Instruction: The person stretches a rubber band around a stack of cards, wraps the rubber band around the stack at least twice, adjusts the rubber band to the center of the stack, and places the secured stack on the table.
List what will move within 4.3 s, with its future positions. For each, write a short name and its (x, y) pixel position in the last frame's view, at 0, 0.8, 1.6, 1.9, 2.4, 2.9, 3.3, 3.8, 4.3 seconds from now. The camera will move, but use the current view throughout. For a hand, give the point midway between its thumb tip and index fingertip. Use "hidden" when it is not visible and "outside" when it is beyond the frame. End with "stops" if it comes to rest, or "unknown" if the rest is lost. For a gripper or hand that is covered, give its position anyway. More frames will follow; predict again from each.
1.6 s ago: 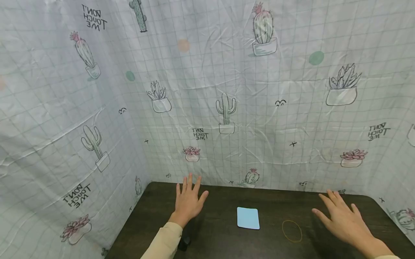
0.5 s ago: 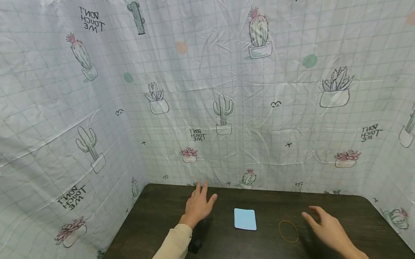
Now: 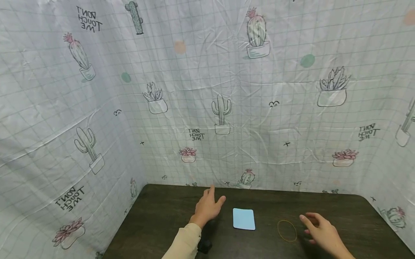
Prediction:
stack of light blue cards: (244, 219) (244, 219) (244, 219) (244, 218) (245, 218) (244, 218) (244, 217) (238, 210) (235, 206)
left hand: (226, 189) (237, 198) (243, 205) (245, 209) (245, 212) (243, 212) (243, 211) (240, 206) (237, 201)
right hand: (308, 212) (304, 219) (300, 219) (300, 220) (300, 221) (300, 221) (300, 220) (300, 220) (297, 218)

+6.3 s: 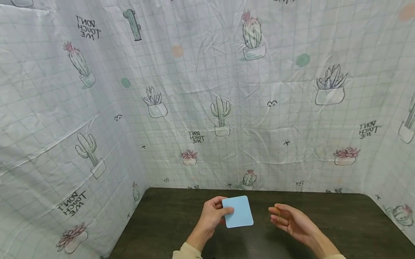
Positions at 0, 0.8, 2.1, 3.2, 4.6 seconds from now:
stack of light blue cards: (238, 212) (239, 211) (241, 205) (255, 201) (246, 193)
yellow rubber band: (279, 217) (285, 212) (288, 206) (264, 197) (252, 196)
left hand: (239, 204) (242, 204) (242, 198) (254, 192) (246, 187)
right hand: (283, 204) (287, 203) (285, 193) (263, 188) (258, 212)

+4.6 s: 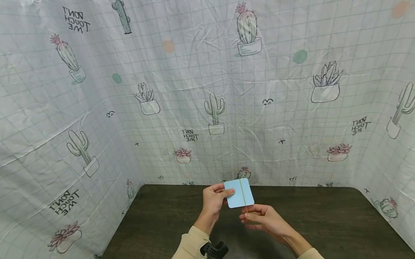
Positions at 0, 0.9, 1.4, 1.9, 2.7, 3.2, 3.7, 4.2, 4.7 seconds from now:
stack of light blue cards: (239, 193) (237, 195) (238, 195) (239, 194) (235, 188) (232, 186) (232, 186) (235, 191) (239, 200)
yellow rubber band: (244, 196) (238, 203) (240, 203) (241, 200) (238, 195) (234, 196) (233, 196) (235, 200) (239, 204)
left hand: (239, 187) (237, 188) (238, 189) (239, 188) (235, 183) (232, 181) (232, 181) (235, 185) (240, 192)
right hand: (250, 212) (240, 225) (240, 225) (239, 223) (257, 207) (255, 208) (255, 209) (256, 207) (254, 204)

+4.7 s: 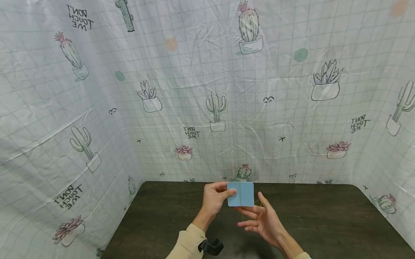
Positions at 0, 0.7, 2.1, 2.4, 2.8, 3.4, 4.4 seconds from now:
stack of light blue cards: (241, 194) (243, 201) (245, 203) (243, 199) (242, 197) (235, 192) (235, 199)
yellow rubber band: (241, 198) (243, 203) (246, 204) (244, 200) (242, 198) (235, 192) (234, 199)
left hand: (242, 186) (245, 191) (247, 193) (244, 190) (243, 189) (236, 184) (246, 184)

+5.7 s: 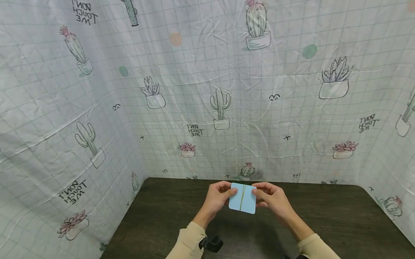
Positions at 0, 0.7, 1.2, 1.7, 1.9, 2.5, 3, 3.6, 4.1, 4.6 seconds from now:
stack of light blue cards: (243, 198) (246, 202) (241, 191) (243, 192) (243, 194) (243, 194) (241, 198) (243, 202) (243, 211) (244, 210)
yellow rubber band: (242, 198) (245, 202) (240, 191) (241, 192) (242, 194) (241, 194) (239, 198) (241, 202) (241, 211) (242, 210)
left hand: (244, 188) (248, 190) (240, 182) (242, 183) (243, 184) (242, 184) (242, 189) (240, 199) (240, 208) (241, 207)
right hand: (258, 188) (254, 187) (249, 205) (246, 205) (246, 205) (248, 204) (258, 195) (258, 200) (259, 209) (259, 208)

